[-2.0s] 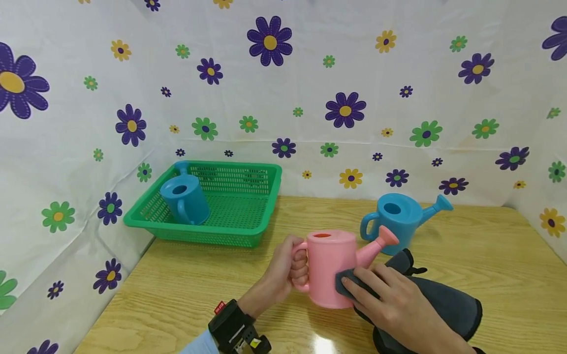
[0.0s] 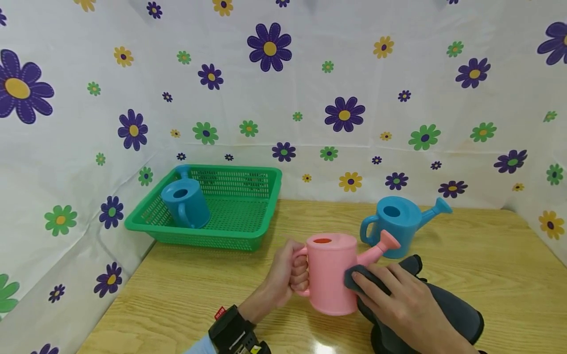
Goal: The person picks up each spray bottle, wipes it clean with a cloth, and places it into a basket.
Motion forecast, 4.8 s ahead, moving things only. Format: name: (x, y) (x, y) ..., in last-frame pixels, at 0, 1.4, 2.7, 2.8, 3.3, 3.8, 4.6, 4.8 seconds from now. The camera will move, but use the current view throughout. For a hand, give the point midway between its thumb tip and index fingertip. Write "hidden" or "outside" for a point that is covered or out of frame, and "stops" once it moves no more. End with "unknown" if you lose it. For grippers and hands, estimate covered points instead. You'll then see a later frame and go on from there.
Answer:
pink watering can: (332, 274) (332, 273) (331, 263) (334, 267) (338, 275) (336, 277) (331, 277) (329, 275)
dark grey cloth: (427, 308) (427, 310) (433, 308) (434, 307) (441, 301) (444, 294) (423, 305) (421, 307)
right hand: (342, 281) (347, 272) (351, 275) (352, 273) (363, 257) (373, 246) (353, 261) (349, 266)

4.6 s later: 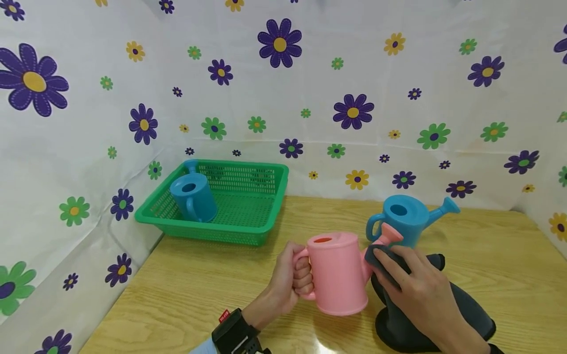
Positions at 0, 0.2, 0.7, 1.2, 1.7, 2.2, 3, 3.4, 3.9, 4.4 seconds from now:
pink watering can: (338, 273) (336, 272) (333, 263) (339, 266) (343, 273) (335, 256) (328, 250) stops
dark grey cloth: (431, 303) (428, 305) (429, 310) (434, 302) (443, 295) (435, 298) (407, 308) stops
right hand: (360, 258) (356, 263) (356, 269) (365, 257) (378, 245) (376, 247) (343, 269) (335, 279) (329, 291) (333, 287)

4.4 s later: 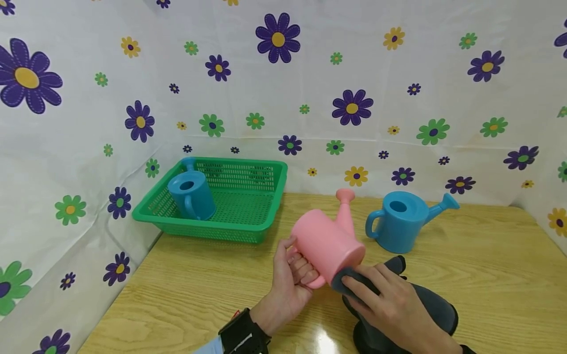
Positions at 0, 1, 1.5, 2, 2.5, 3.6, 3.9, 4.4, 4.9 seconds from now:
pink watering can: (328, 247) (328, 249) (327, 245) (326, 242) (326, 243) (329, 251) (339, 259) (352, 280) (343, 272)
dark grey cloth: (405, 307) (416, 300) (410, 304) (404, 306) (406, 307) (437, 295) (446, 291) (434, 290) (429, 296)
left hand: (284, 246) (283, 247) (281, 245) (279, 244) (280, 244) (287, 244) (314, 263) (325, 291) (333, 285)
right hand: (333, 284) (357, 258) (343, 270) (330, 286) (332, 288) (374, 251) (375, 249) (354, 252) (343, 270)

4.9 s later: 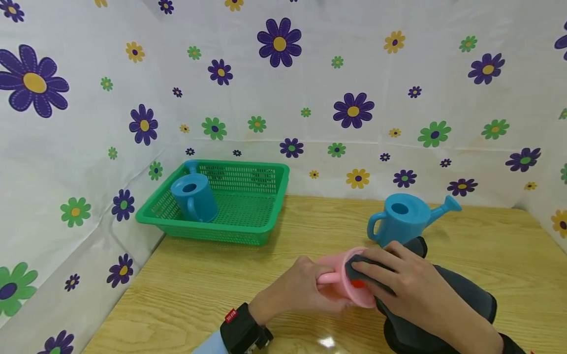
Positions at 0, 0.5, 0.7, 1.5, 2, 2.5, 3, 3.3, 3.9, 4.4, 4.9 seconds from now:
pink watering can: (345, 274) (345, 258) (344, 255) (344, 262) (348, 278) (353, 281) (349, 273) (344, 262) (351, 265) (369, 292) (369, 297)
dark grey cloth: (431, 298) (434, 304) (436, 304) (437, 304) (438, 303) (444, 303) (446, 308) (448, 315) (490, 282) (442, 282) (441, 281)
left hand: (335, 287) (327, 268) (326, 268) (317, 279) (318, 293) (321, 296) (318, 290) (317, 284) (316, 291) (326, 310) (327, 312)
right hand: (345, 272) (344, 290) (345, 289) (354, 274) (359, 265) (366, 253) (364, 262) (359, 278) (393, 251) (352, 253) (348, 256)

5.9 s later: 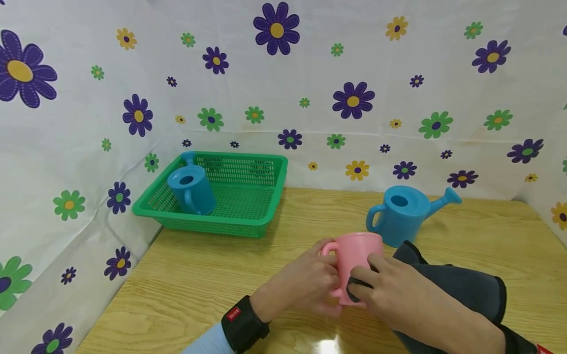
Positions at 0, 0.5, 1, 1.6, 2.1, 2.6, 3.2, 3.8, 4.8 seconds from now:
pink watering can: (359, 264) (351, 255) (349, 254) (352, 266) (362, 284) (365, 286) (363, 286) (348, 264) (338, 254)
dark grey cloth: (444, 295) (440, 299) (441, 298) (443, 293) (444, 288) (446, 283) (448, 290) (444, 300) (447, 301)
left hand: (321, 292) (313, 282) (312, 281) (315, 291) (319, 301) (319, 304) (318, 303) (311, 288) (303, 280)
right hand: (346, 292) (342, 300) (342, 300) (346, 286) (354, 261) (363, 244) (360, 252) (351, 277) (353, 282)

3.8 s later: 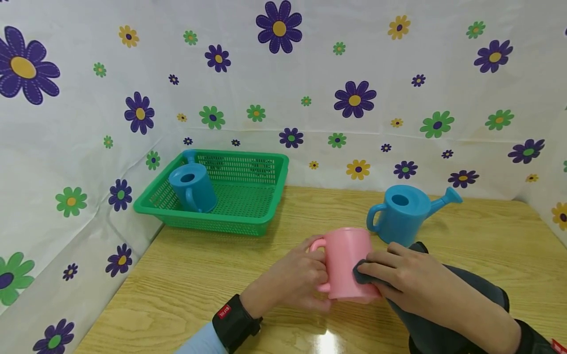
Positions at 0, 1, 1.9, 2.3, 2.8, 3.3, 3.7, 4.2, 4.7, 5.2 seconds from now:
pink watering can: (349, 263) (339, 253) (358, 279) (362, 285) (363, 287) (359, 280) (350, 270) (342, 263) (344, 268) (356, 281)
dark grey cloth: (445, 298) (448, 299) (453, 296) (456, 293) (459, 295) (460, 299) (459, 301) (456, 303) (459, 301) (462, 297)
left hand: (311, 286) (304, 278) (315, 299) (316, 305) (317, 307) (315, 301) (309, 293) (303, 286) (303, 290) (311, 300)
right hand: (352, 275) (354, 280) (362, 265) (370, 250) (378, 252) (372, 263) (368, 280) (364, 293) (365, 288) (370, 272)

